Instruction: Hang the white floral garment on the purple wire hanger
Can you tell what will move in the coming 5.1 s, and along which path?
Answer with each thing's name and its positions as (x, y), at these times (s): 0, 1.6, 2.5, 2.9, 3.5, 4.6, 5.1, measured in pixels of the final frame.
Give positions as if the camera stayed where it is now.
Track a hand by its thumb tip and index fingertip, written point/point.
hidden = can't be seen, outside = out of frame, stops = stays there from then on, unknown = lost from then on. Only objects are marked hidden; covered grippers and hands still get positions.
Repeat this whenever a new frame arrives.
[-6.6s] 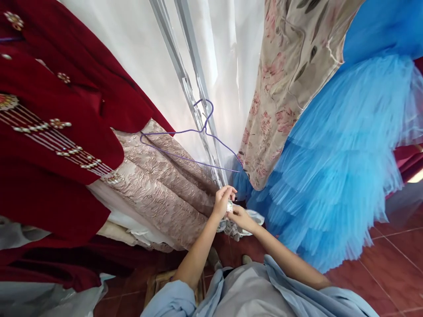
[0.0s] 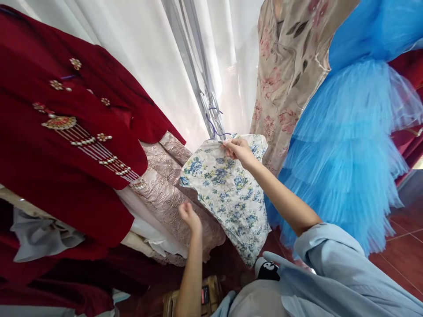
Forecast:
white floral garment: (228, 188) hidden (256, 203) (231, 193) (219, 177) hidden (217, 194)
right hand: (220, 141)/(224, 149) (224, 209)/(222, 193) (264, 158)/(266, 160) (236, 139)/(240, 147) (241, 140)/(243, 145) (248, 287)/(223, 279) (247, 232)/(242, 233)

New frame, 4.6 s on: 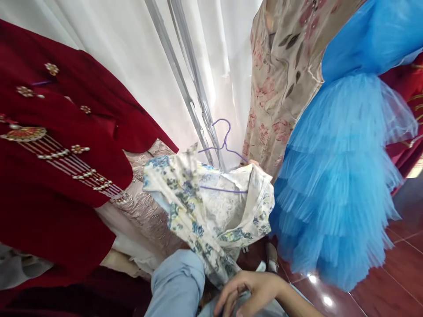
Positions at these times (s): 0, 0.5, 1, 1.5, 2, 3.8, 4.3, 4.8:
white floral garment: hidden (210, 207) (220, 194) (223, 192) (220, 194) (213, 194) (241, 234) (237, 214)
right hand: outside/(213, 314) (241, 251)/(236, 250) (224, 221)/(225, 221) (230, 228)/(234, 231) (215, 168)/(218, 173) (212, 210)/(210, 204) (243, 208)/(244, 212) (234, 157)/(234, 160)

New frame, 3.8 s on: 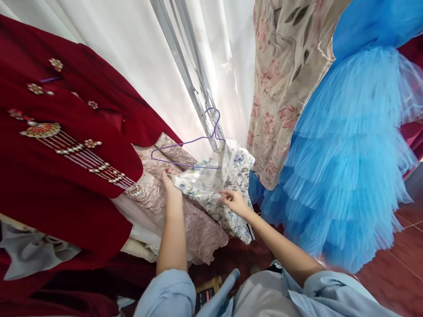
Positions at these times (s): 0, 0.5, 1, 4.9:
white floral garment: (220, 183) (249, 219) (244, 201) hidden
left hand: (166, 162)/(177, 168) (245, 217)/(246, 215) (213, 215)/(216, 214) unknown
right hand: (220, 198)/(217, 193) (251, 195)/(251, 199) (240, 146)/(240, 149) unknown

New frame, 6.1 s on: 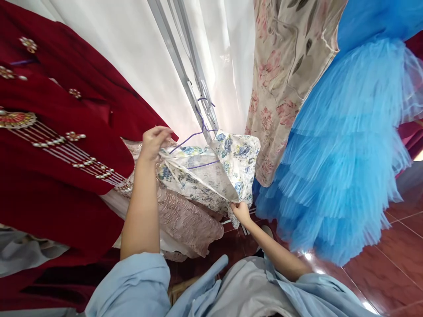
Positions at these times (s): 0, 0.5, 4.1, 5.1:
white floral garment: (215, 174) (232, 204) (217, 182) (225, 179)
left hand: (168, 127)/(170, 133) (200, 177)/(204, 183) (222, 212)/(230, 214) (238, 218)/(236, 216)
right hand: (230, 203)/(235, 208) (212, 213)/(212, 202) (225, 209)/(228, 213) (232, 197)/(236, 204)

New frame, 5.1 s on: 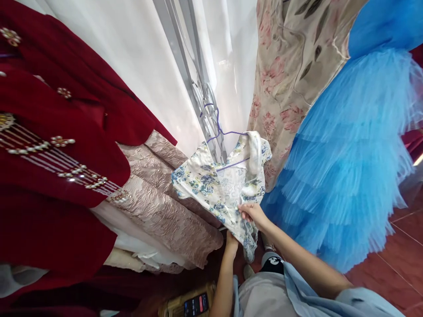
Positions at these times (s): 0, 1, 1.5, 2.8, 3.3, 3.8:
white floral garment: (226, 185) (224, 181) (228, 184) (217, 182) (242, 225) (266, 214)
right hand: (235, 205)/(239, 212) (234, 209)/(240, 221) (213, 133)/(217, 144) (233, 208)/(235, 212) (220, 221)/(222, 217) (278, 167)/(283, 170)

